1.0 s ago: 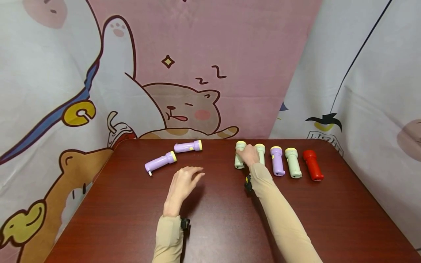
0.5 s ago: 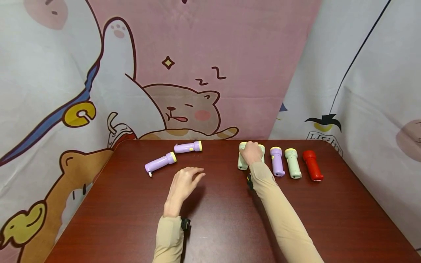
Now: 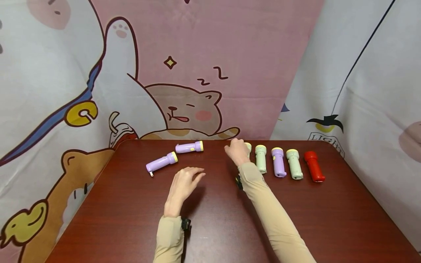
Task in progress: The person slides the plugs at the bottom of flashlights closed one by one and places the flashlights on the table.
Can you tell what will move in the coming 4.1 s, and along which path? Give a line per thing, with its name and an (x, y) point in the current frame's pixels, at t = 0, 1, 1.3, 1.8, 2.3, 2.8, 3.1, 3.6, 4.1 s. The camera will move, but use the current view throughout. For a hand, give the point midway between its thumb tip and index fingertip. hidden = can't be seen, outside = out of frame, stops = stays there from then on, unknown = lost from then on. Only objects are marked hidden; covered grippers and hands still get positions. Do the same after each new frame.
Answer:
purple flashlight with yellow rim: (189, 148) (188, 148) (188, 148) (191, 150) (193, 152) (198, 154) (199, 155) (204, 157) (208, 156)
left hand: (206, 173) (199, 172) (198, 172) (198, 172) (198, 172) (201, 172) (200, 170) (197, 165) (195, 162)
right hand: (231, 150) (188, 148) (188, 150) (189, 153) (193, 154) (199, 155) (199, 154) (205, 157) (209, 157)

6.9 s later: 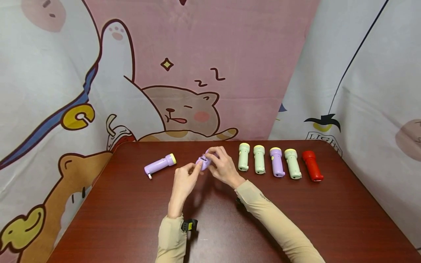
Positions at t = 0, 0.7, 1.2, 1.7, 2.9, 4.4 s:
purple flashlight with yellow rim: (208, 159) (208, 158) (208, 158) (209, 157) (209, 158) (228, 154)
right hand: (208, 160) (209, 159) (210, 159) (211, 158) (211, 160) (226, 157)

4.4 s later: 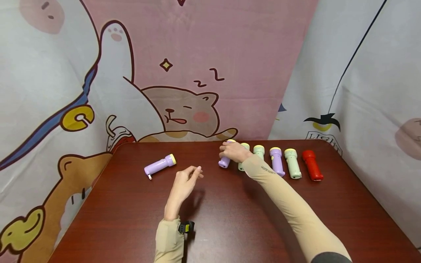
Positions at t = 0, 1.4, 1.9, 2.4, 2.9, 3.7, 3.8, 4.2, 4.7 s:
purple flashlight with yellow rim: (160, 165) (160, 165) (159, 165) (159, 165) (160, 166) (170, 168) (171, 168) (177, 166) (182, 159)
left hand: (204, 170) (187, 173) (181, 176) (174, 179) (173, 179) (175, 180) (176, 180) (177, 180) (175, 176)
right hand: (226, 157) (205, 154) (170, 162) (159, 167) (161, 169) (172, 170) (173, 170) (178, 168) (183, 160)

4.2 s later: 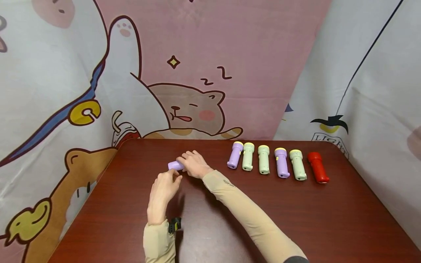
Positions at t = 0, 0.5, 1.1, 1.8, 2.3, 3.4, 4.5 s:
purple flashlight with yellow rim: (182, 164) (187, 156) (193, 159) (197, 163) stops
left hand: (181, 177) (180, 174) (180, 170) (188, 170) stops
right hand: (182, 166) (188, 158) (194, 161) (198, 164) stops

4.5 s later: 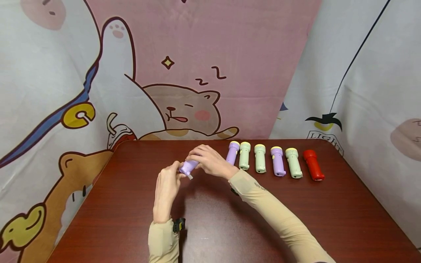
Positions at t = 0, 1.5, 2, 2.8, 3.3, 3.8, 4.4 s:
purple flashlight with yellow rim: (192, 163) (193, 163) (193, 164) (195, 163) (204, 156) (217, 148) (219, 152)
right hand: (192, 165) (193, 165) (193, 166) (195, 166) (205, 158) (217, 151) (221, 155)

